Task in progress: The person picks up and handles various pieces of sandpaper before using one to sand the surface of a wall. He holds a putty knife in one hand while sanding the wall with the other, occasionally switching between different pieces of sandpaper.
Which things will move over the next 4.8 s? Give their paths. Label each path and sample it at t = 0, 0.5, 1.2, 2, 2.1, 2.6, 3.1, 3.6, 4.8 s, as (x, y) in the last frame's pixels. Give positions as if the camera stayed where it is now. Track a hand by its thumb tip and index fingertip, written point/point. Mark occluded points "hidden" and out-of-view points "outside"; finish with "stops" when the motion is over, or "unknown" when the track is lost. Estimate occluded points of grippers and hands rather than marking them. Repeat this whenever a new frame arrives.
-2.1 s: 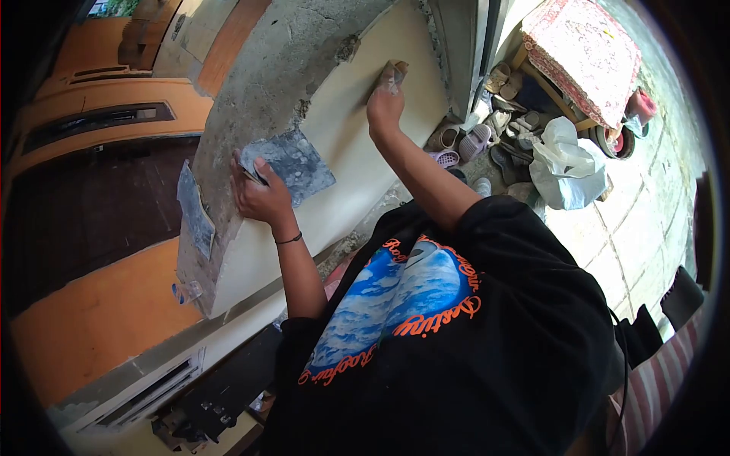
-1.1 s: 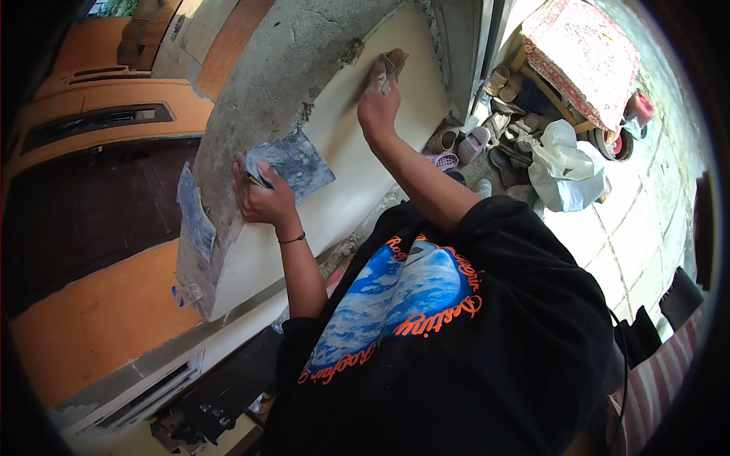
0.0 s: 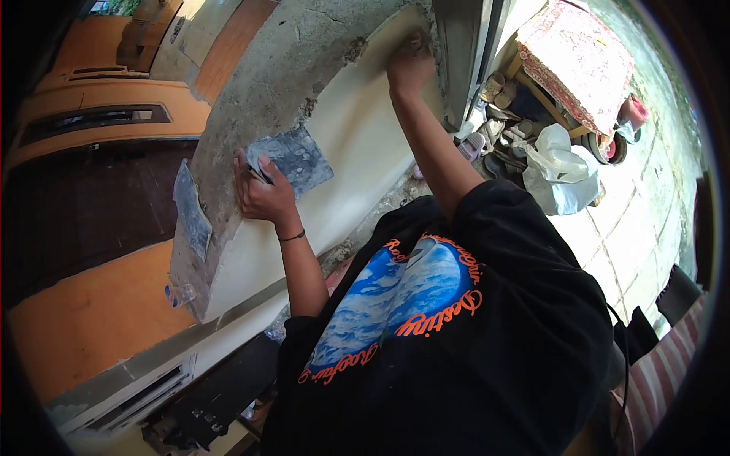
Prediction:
small tan folded sandpaper: (416, 42) (396, 43) (416, 33) (398, 54) (411, 55) (407, 70) (418, 70) (409, 69) (367, 108)
right hand: (402, 41)/(413, 35) (385, 46)/(391, 29) (400, 35)/(404, 24) (390, 53)/(393, 46) (404, 51)/(407, 47) (406, 67)/(402, 74) (417, 58)/(405, 62) (406, 62)/(403, 64) (371, 123)/(371, 91)

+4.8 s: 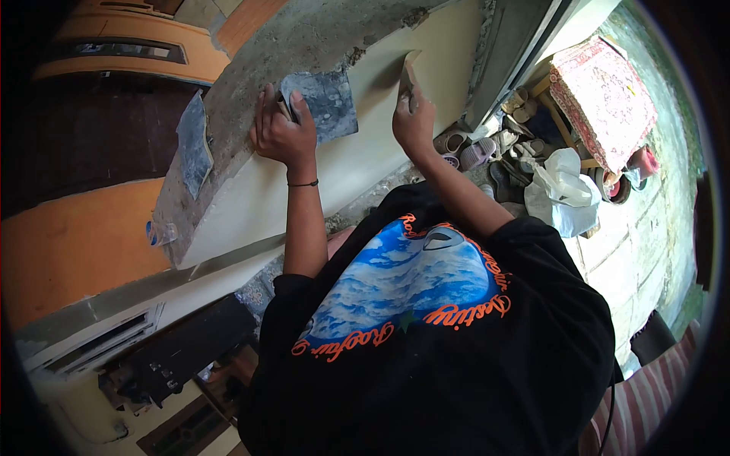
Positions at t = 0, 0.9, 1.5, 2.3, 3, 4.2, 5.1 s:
small tan folded sandpaper: (409, 75) (419, 85) (424, 61) (415, 55) (382, 85) (444, 68) (432, 75)
right hand: (410, 90)/(418, 61) (414, 98)/(420, 71) (409, 86)/(417, 59) (407, 83)/(410, 55) (391, 98)/(384, 80) (436, 72)/(442, 66) (421, 83)/(430, 74)

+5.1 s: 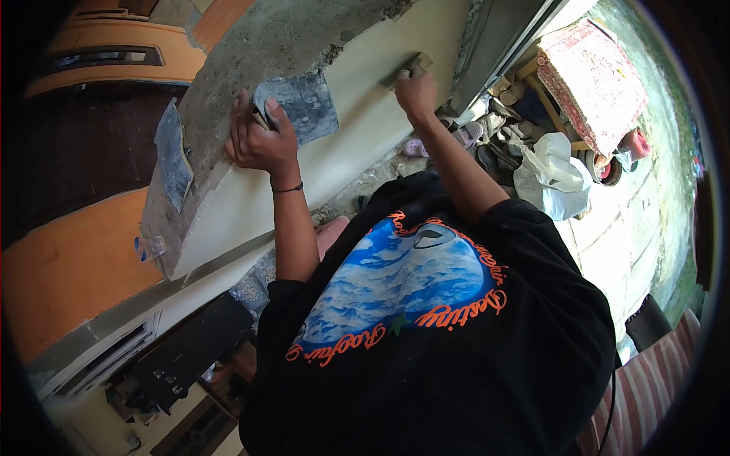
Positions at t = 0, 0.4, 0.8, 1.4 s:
small tan folded sandpaper: (416, 66) (428, 60) (436, 52) (450, 61)
right hand: (404, 75)/(414, 64) (412, 70)/(417, 67) (423, 60)/(430, 59) (436, 63)/(436, 66)

